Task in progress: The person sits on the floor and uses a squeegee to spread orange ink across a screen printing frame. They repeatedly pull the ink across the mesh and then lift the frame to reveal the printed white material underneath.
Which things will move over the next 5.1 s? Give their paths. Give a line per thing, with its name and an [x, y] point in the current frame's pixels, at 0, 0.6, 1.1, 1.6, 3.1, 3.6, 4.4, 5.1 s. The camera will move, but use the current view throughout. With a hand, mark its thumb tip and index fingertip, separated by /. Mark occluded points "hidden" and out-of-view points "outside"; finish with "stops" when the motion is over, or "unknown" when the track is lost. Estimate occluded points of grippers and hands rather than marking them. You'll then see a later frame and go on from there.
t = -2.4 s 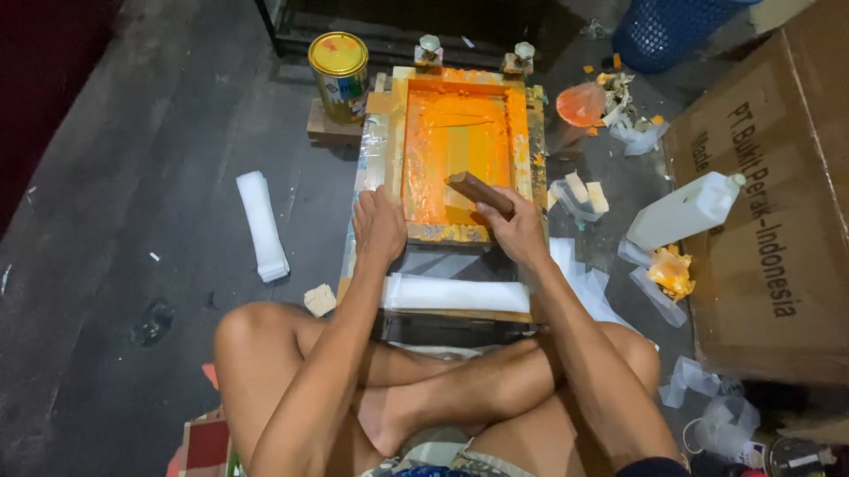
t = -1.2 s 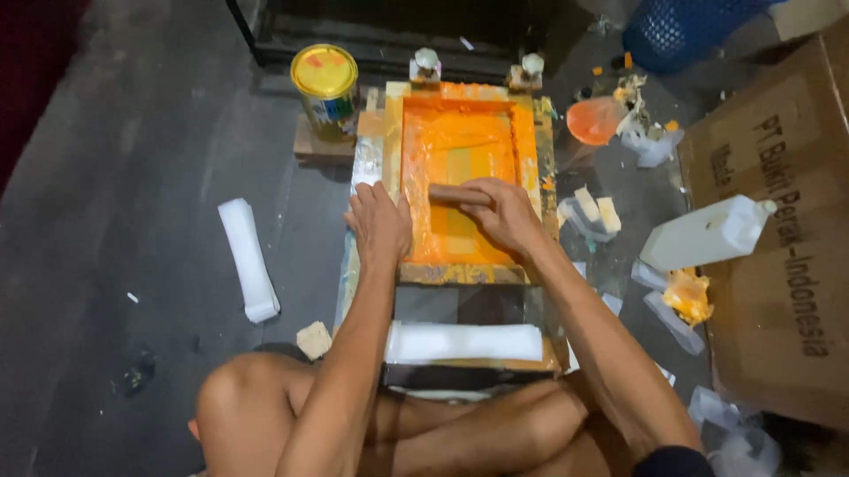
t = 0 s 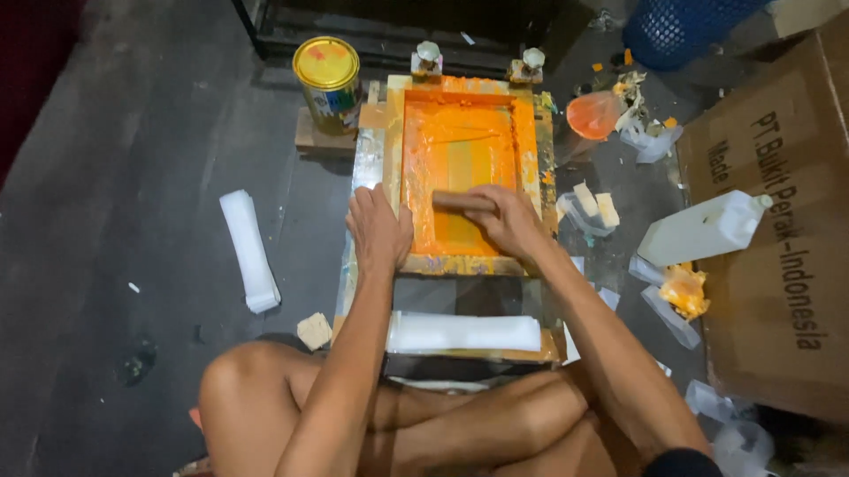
wooden squeegee: [463, 201] [469, 222] [462, 191] [466, 251] [471, 185] [463, 197] [469, 178] [469, 253]
right hand: [468, 215]/[460, 198] [477, 236]/[466, 217] [469, 201]/[458, 186] [473, 257]/[468, 249] [476, 197]/[467, 182] [472, 204]/[461, 190] [488, 184]/[472, 168] [488, 260]/[471, 247]

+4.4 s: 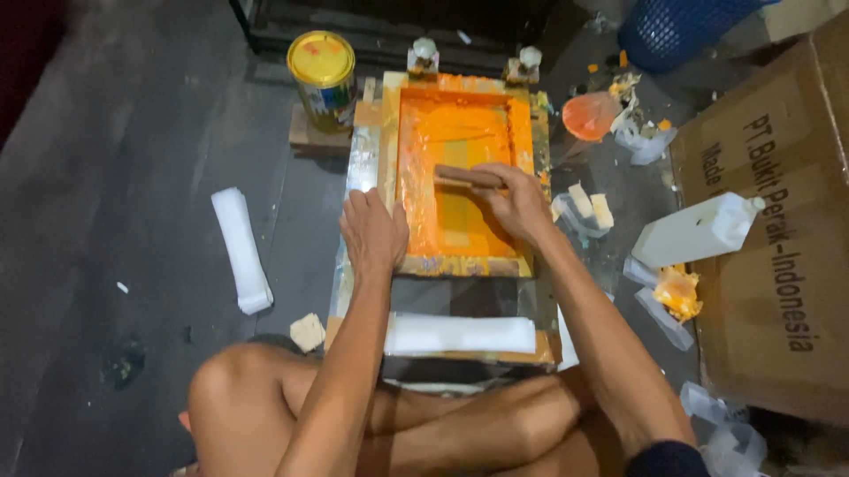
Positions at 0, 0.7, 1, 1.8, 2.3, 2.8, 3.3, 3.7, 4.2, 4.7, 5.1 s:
wooden squeegee: [467, 178] [466, 254] [467, 250] [462, 247] [462, 253] [458, 162] [465, 255] [480, 237] [505, 220] [508, 230] [502, 200]
left hand: [401, 206]/[378, 199] [398, 203]/[379, 195] [399, 204]/[378, 195] [400, 204]/[378, 196] [400, 204]/[378, 196] [400, 205]/[380, 199] [400, 206]/[377, 198] [400, 205]/[377, 197] [400, 238]/[376, 212] [396, 238]/[377, 214] [399, 200]/[375, 189]
right hand: [485, 185]/[469, 168] [486, 261]/[468, 247] [484, 260]/[468, 245] [482, 257]/[464, 241] [479, 262]/[457, 251] [475, 172]/[463, 154] [479, 262]/[464, 250] [486, 252]/[485, 228] [504, 236]/[509, 220] [505, 248]/[511, 230] [502, 215]/[507, 201]

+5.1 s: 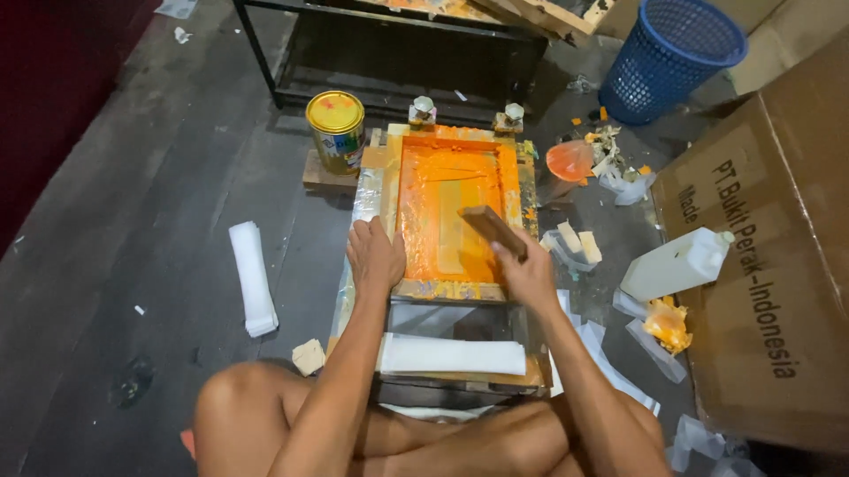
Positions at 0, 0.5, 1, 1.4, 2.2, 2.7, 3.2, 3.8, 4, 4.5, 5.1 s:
wooden squeegee: [492, 231] [454, 211] [459, 278] [457, 194] [459, 278] [456, 189] [459, 278] [458, 194] [454, 197] [460, 278] [519, 246]
right hand: [492, 244]/[497, 232] [470, 217]/[457, 203] [476, 285]/[461, 273] [467, 200]/[459, 185] [475, 285]/[456, 273] [466, 198]/[457, 181] [474, 284]/[458, 272] [472, 202]/[459, 189] [466, 202]/[454, 191] [474, 285]/[460, 274] [502, 256]/[509, 258]

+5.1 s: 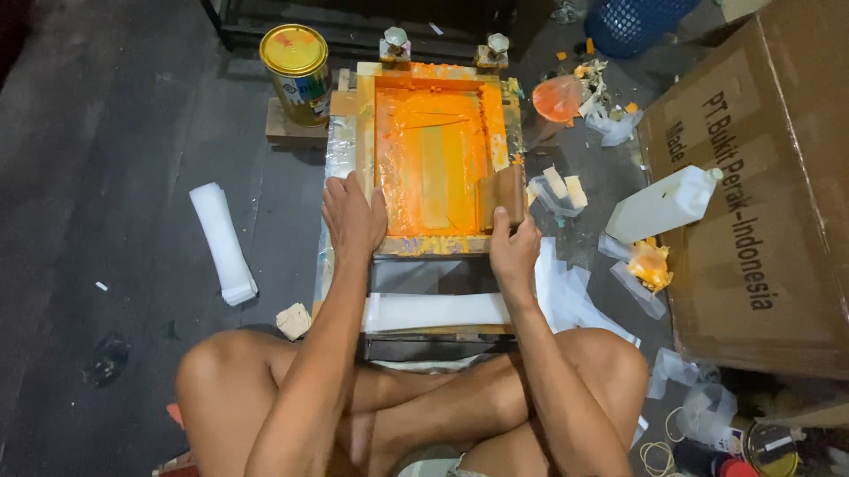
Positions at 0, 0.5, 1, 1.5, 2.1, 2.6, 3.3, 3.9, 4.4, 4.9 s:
wooden screen printing frame: [432, 158] [432, 158] [443, 105] [437, 121] [431, 155] stops
translucent white strip: hidden hidden [431, 211] [402, 269] [466, 244] [209, 216] [229, 236] [216, 237] hidden hidden
left hand: [380, 191]/[356, 178] [389, 260]/[356, 219] [383, 146]/[343, 122] [384, 175]/[341, 147] [380, 255]/[354, 218] [210, 249]/[219, 239] [227, 257]/[224, 257] [206, 245]/[202, 240] [369, 284]/[370, 275] [388, 304]/[380, 304]
right hand: [492, 207]/[499, 208] [513, 248]/[516, 233] [437, 276]/[437, 264] [442, 287]/[436, 283] [455, 253]/[460, 230] [240, 279]/[242, 265] [249, 270]/[258, 270] [246, 259]/[244, 256] [414, 295]/[411, 286] [416, 312]/[422, 291]

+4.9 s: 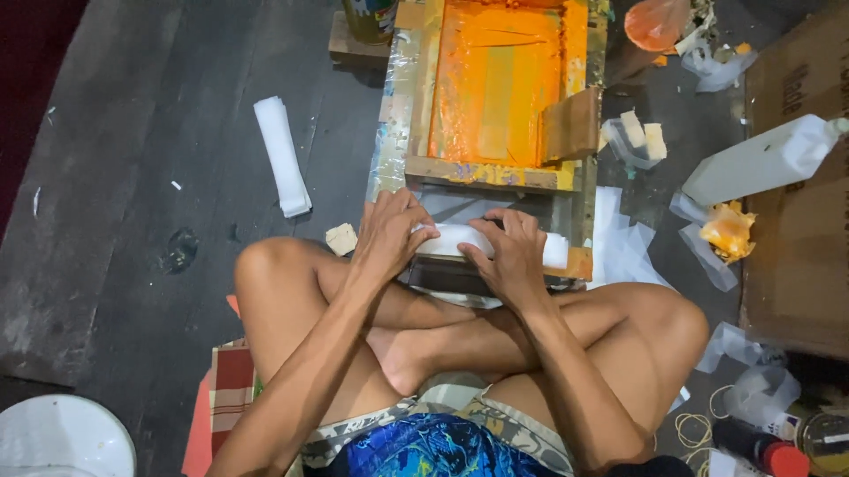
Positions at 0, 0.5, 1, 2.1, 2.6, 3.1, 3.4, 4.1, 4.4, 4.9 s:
wooden squeegee: [570, 127] [570, 127] [570, 127] [570, 127] [570, 127] [570, 127] [570, 127] [571, 120] [546, 108] [501, 66]
wooden screen printing frame: [499, 82] [499, 82] [499, 82] [524, 8] [519, 12] [519, 12] [508, 53] [501, 72] stops
translucent white strip: [464, 238] [470, 194] [555, 163] [494, 135] [492, 129] [494, 126] [492, 162] hidden hidden hidden
left hand: [436, 232]/[429, 230] [404, 177]/[412, 182] [448, 187]/[446, 179] [430, 52]/[406, 24] [427, 55]/[405, 29] [427, 58]/[406, 31] [426, 139]/[407, 115] [445, 139]/[411, 124] [440, 96]/[416, 86] [441, 96]/[417, 85]
right hand: [464, 244]/[472, 224] [543, 211]/[546, 198] [533, 180]/[526, 178] [480, 201]/[483, 184] [488, 189]/[485, 173] [494, 187]/[488, 173] [496, 212]/[485, 200] [574, 138]/[606, 122] [539, 120]/[553, 116] [502, 76]/[492, 61]

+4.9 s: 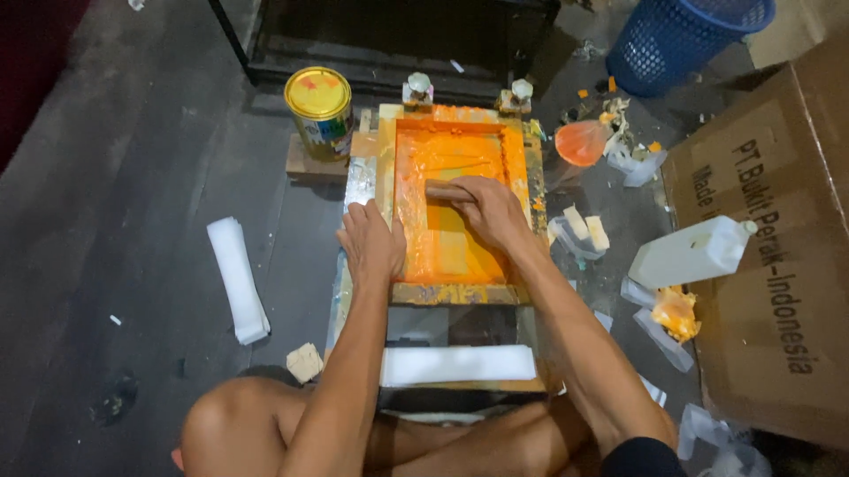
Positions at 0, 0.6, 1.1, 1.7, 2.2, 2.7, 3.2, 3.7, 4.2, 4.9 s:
wooden squeegee: [452, 191] [462, 283] [454, 194] [461, 287] [454, 196] [463, 292] [452, 185] [462, 291] [458, 204] [464, 292]
right hand: [454, 202]/[444, 190] [478, 287]/[457, 276] [459, 202]/[446, 192] [475, 287]/[457, 279] [461, 203]/[449, 192] [474, 288]/[461, 283] [456, 192]/[446, 182] [472, 286]/[460, 283] [467, 204]/[454, 198] [469, 286]/[458, 284]

